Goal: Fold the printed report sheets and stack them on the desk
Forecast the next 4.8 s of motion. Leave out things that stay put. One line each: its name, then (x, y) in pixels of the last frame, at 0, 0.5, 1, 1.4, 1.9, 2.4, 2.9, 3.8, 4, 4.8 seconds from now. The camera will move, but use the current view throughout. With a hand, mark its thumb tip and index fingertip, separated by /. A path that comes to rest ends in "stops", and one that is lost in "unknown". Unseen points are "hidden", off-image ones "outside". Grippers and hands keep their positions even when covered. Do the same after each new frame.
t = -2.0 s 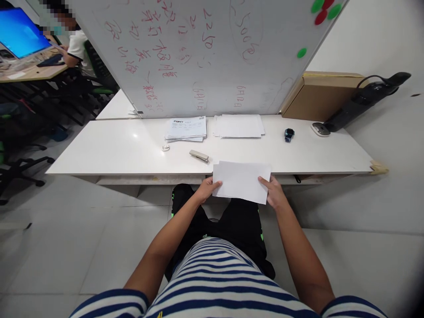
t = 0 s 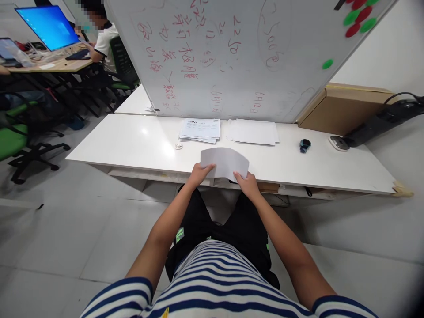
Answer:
set of white report sheets: (225, 163) (248, 186) (243, 176) (243, 172) (243, 173) (242, 173) (243, 173) (267, 179) (277, 181) (275, 181)
left hand: (216, 166)/(213, 166) (222, 152)/(222, 148) (221, 148)/(218, 154) (220, 149)/(218, 149) (220, 149)/(218, 149) (220, 149)/(218, 150) (221, 150)/(219, 148) (200, 151)/(203, 150) (200, 153)/(203, 152) (207, 158)/(204, 153)
right hand: (236, 174)/(235, 175) (254, 197)/(254, 198) (251, 184)/(251, 186) (251, 180)/(253, 180) (250, 181)/(252, 181) (250, 181)/(252, 181) (249, 181)/(251, 182) (276, 188)/(276, 183) (288, 190)/(288, 183) (285, 191)/(284, 181)

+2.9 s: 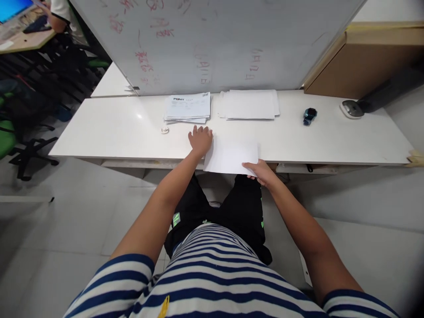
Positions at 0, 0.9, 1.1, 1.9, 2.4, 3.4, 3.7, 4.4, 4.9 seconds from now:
set of white report sheets: (233, 156) (255, 163) (266, 165) (263, 166) (248, 157) (195, 105) (186, 108) stops
left hand: (210, 131)/(209, 129) (184, 135)/(189, 133) (184, 138)/(190, 136) (193, 142)/(190, 137) (196, 144)/(192, 136) (199, 144)/(194, 141) (199, 143)/(194, 140) (197, 142)/(192, 135) (195, 142)/(191, 133)
right hand: (241, 165)/(244, 164) (267, 171)/(269, 165) (279, 175)/(281, 165) (277, 175)/(277, 163) (262, 166)/(264, 159) (198, 115)/(202, 110) (197, 115)/(207, 103) (231, 117)/(230, 108) (243, 120)/(244, 108)

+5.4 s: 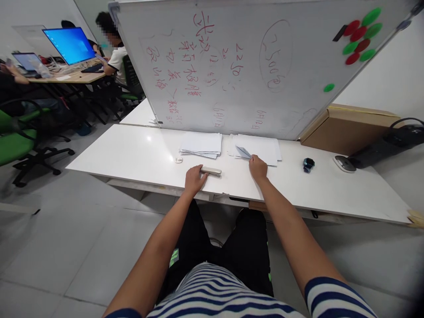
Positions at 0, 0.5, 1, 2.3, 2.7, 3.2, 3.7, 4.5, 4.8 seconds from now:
set of white report sheets: (250, 153) (249, 153) (291, 152) (260, 207) (252, 211) (255, 176) (248, 171) (243, 174) (241, 178)
printed PONY report sheet: (245, 153) (244, 153) (279, 155) (247, 200) (246, 204) (249, 178) (245, 173) (241, 173) (235, 184)
left hand: (206, 173)/(203, 165) (207, 173)/(203, 165) (210, 177)/(201, 163) (234, 183)/(232, 191) (234, 187)/(235, 189) (236, 177)/(232, 169) (236, 175)/(236, 172) (234, 183)/(233, 177) (233, 182)/(232, 177)
right hand: (253, 160)/(252, 159) (252, 158)/(252, 158) (294, 177)/(293, 178) (284, 211)/(278, 207) (280, 207)/(271, 208) (262, 188)/(264, 182) (248, 179)/(248, 172) (243, 183)/(243, 176) (247, 182)/(253, 168)

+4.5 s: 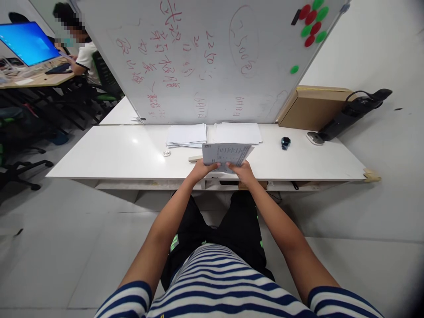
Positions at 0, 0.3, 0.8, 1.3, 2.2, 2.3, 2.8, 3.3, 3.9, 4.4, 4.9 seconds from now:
set of white report sheets: (227, 155) (225, 159) (222, 173) (223, 170) (210, 176) (210, 176) (214, 172) (215, 165) (220, 168) stops
printed PONY report sheet: (226, 157) (222, 167) (222, 186) (221, 205) stops
left hand: (219, 164)/(219, 161) (218, 163)/(217, 161) (219, 165)/(218, 165) (220, 162)/(219, 162) (193, 165)/(193, 166) (191, 165)/(192, 166) (198, 160)/(198, 160) (204, 159)/(211, 157) (210, 165)/(210, 163) (208, 167)/(209, 165) (209, 167)/(209, 166)
right hand: (227, 163)/(227, 158) (230, 162)/(235, 150) (228, 170)/(235, 157) (230, 172)/(230, 168) (238, 146)/(235, 138) (237, 145)/(233, 138) (237, 142)/(236, 142) (232, 164)/(227, 158) (229, 159)/(224, 155) (240, 145)/(237, 143) (243, 131)/(242, 129)

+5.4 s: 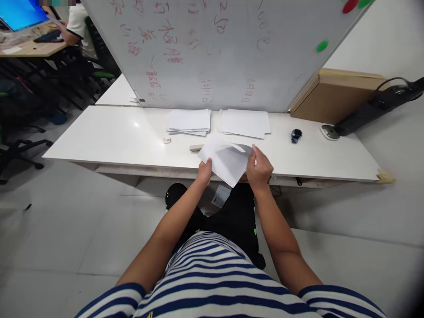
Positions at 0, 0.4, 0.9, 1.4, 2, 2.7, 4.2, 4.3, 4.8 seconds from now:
set of white report sheets: (225, 160) (225, 159) (220, 154) (220, 153) (237, 142) (242, 142) (233, 142) (232, 142) (228, 141)
left hand: (211, 157)/(212, 156) (211, 157)/(212, 155) (210, 155)/(212, 153) (213, 159)/(213, 157) (235, 141)/(233, 137) (237, 140)/(234, 137) (227, 152)/(225, 148) (227, 152)/(225, 149) (230, 156)/(226, 152)
right hand: (253, 155)/(252, 145) (263, 157)/(264, 146) (230, 163)/(228, 155) (217, 176)/(211, 168) (243, 147)/(245, 143) (250, 146)/(247, 145) (234, 149)/(233, 147) (233, 151)/(232, 149) (243, 165)/(244, 157)

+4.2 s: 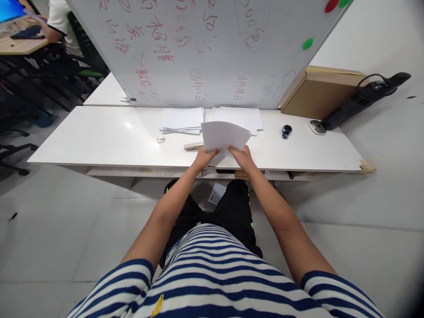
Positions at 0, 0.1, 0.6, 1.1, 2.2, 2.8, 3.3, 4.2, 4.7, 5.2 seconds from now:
set of white report sheets: (226, 140) (224, 140) (220, 139) (239, 163) (220, 171) (219, 182) (216, 147) (217, 150) (218, 150) (230, 176)
left hand: (220, 149)/(218, 146) (220, 150)/(218, 147) (224, 154)/(219, 150) (205, 138)/(202, 135) (200, 137)/(201, 134) (201, 174)/(203, 174) (204, 152)/(202, 144) (204, 149)/(202, 148) (207, 152)/(205, 150) (216, 160)/(212, 158)
right hand: (227, 146)/(226, 145) (226, 148)/(226, 147) (236, 161)/(237, 154) (252, 172)/(251, 172) (233, 176)/(231, 174) (235, 185)/(233, 184) (229, 155)/(228, 152) (228, 155)/(229, 153) (225, 158)/(227, 155) (238, 182)/(240, 179)

